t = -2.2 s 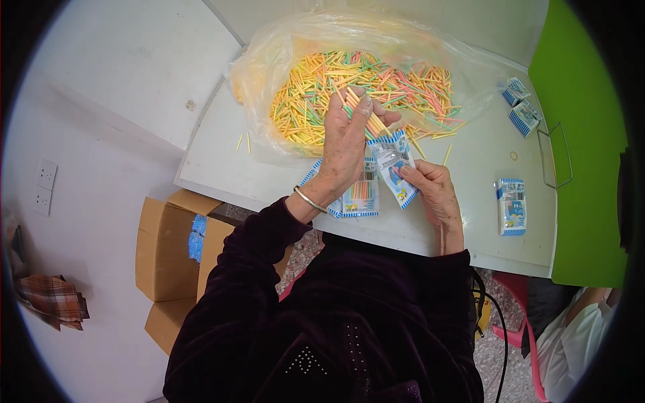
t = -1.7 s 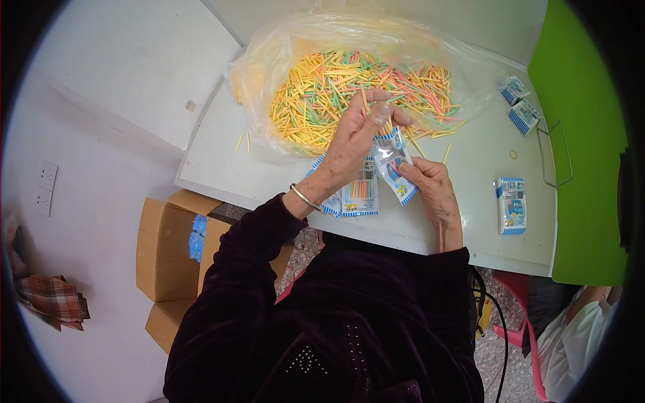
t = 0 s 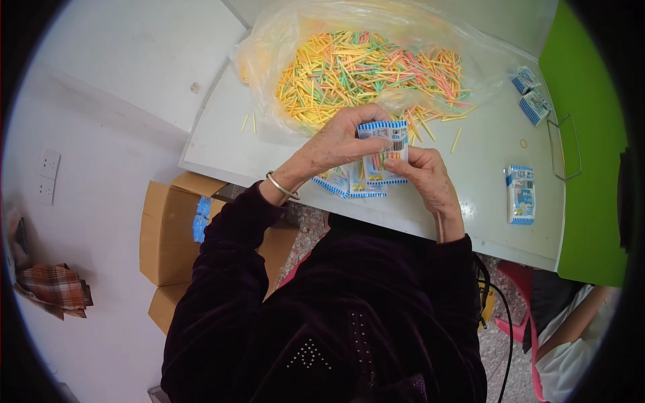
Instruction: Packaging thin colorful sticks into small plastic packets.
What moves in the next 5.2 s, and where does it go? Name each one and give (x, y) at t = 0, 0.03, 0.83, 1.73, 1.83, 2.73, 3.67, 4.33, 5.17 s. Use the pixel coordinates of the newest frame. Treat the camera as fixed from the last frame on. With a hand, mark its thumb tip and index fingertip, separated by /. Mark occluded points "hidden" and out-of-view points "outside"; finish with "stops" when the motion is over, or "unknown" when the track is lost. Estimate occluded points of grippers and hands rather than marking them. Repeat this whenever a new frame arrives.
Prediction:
blue and clear plastic packet: (384, 152) (385, 153) (377, 170) stops
blue and clear plastic packet: (521, 194) (521, 194) (520, 191) (426, 163) (428, 161) (422, 156) (409, 157) (409, 153) (417, 148)
bunch of colorful thin sticks: (382, 159) (383, 160) (382, 172) stops
left hand: (388, 143)/(390, 131) (388, 145)/(390, 132) (387, 154)/(390, 129) (426, 129)/(425, 124) (425, 131)/(427, 123) (416, 148)/(416, 139) (376, 68)/(366, 41) (371, 85)/(360, 49) (361, 65)/(358, 57)
right hand: (388, 161)/(380, 154) (388, 163)/(381, 157) (527, 182)/(534, 185) (437, 152)/(442, 143) (437, 151)/(440, 148) (431, 160)/(430, 161) (421, 156)/(422, 159) (420, 154)/(422, 161) (426, 147)/(429, 162)

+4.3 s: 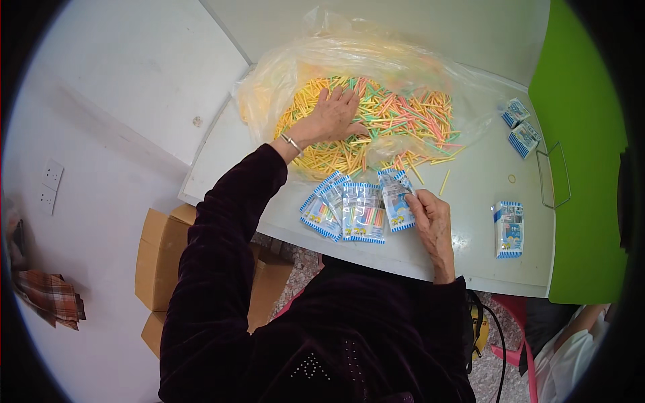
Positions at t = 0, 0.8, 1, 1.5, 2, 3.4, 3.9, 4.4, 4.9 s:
blue and clear plastic packet: (398, 199) (405, 193) (414, 184) (389, 88) (353, 85) (382, 103) (369, 152) (379, 167) (384, 170)
bunch of green and yellow sticks: hidden (358, 91) (342, 93) (334, 132) (345, 138) (350, 120) (329, 85) (359, 112) (382, 161)
left hand: (365, 129)/(355, 94) (356, 109)/(353, 102) (344, 101)/(335, 99) (345, 118)/(348, 131) (354, 134)/(358, 145) (358, 111)/(369, 120) (329, 70)/(353, 84) (369, 104)/(393, 119) (368, 131)/(377, 115)
right hand: (409, 198)/(412, 204) (415, 192)/(418, 205) (422, 183)/(422, 200) (393, 95)/(385, 90) (356, 86)/(350, 92) (385, 108)/(379, 102) (379, 148)/(372, 154) (387, 163)/(379, 168) (393, 164)/(386, 164)

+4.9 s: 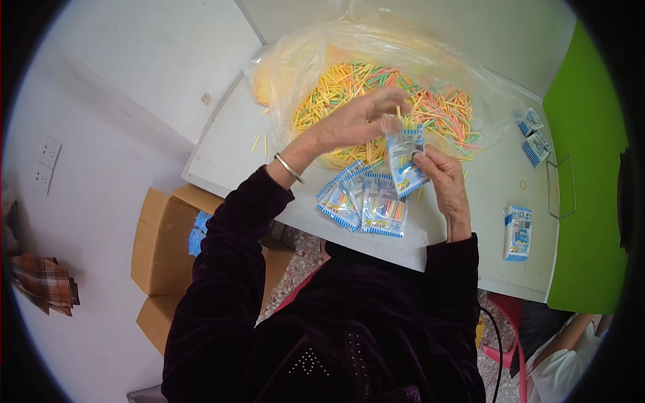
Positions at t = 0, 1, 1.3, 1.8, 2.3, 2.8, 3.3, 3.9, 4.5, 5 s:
blue and clear plastic packet: (407, 162) (439, 148) (437, 148) (434, 148) (424, 153) (411, 161) (408, 165) (404, 170) (408, 174) (406, 163)
bunch of green and yellow sticks: (405, 153) (437, 153) (435, 154) (433, 154) (422, 159) (411, 167) (407, 174) (404, 177) (408, 179) (405, 168)
few orange and yellow sticks: hidden hidden hidden (373, 134) (364, 124) (372, 95) (396, 108) (384, 107) (394, 109) (393, 109)
left hand: (400, 122)/(406, 106) (374, 148)/(365, 148) (377, 146)/(368, 145) (377, 142)/(366, 142) (366, 124)/(362, 125) (375, 97)/(371, 95) (397, 120)/(394, 114) (385, 110)/(382, 105) (395, 116)/(398, 110) (399, 121)/(407, 100)
right hand: (417, 157)/(409, 156) (447, 149)/(437, 142) (445, 150)/(436, 142) (443, 149)/(433, 143) (433, 152)/(429, 161) (421, 158)/(415, 162) (417, 164)/(409, 160) (414, 167)/(405, 163) (417, 172)/(406, 170) (417, 161)/(408, 158)

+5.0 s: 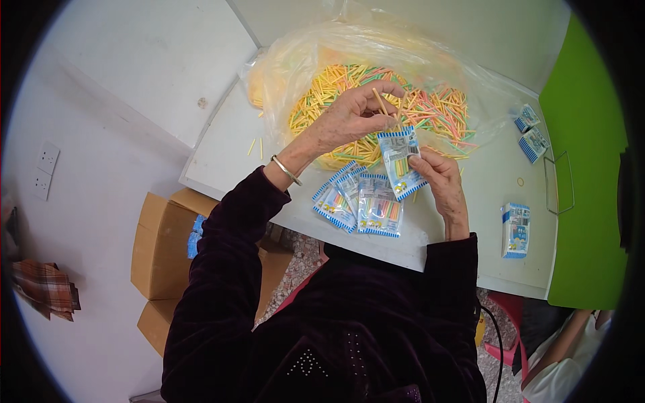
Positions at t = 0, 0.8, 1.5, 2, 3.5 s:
blue and clear plastic packet: (402, 163) (400, 161) (405, 155) (408, 152) (405, 146)
few orange and yellow sticks: (387, 110) (394, 115) (404, 141) hidden hidden
left hand: (393, 122)/(401, 101) (407, 107)/(414, 101) (408, 112)/(414, 113) (412, 113)/(417, 112) (406, 147)/(403, 119)

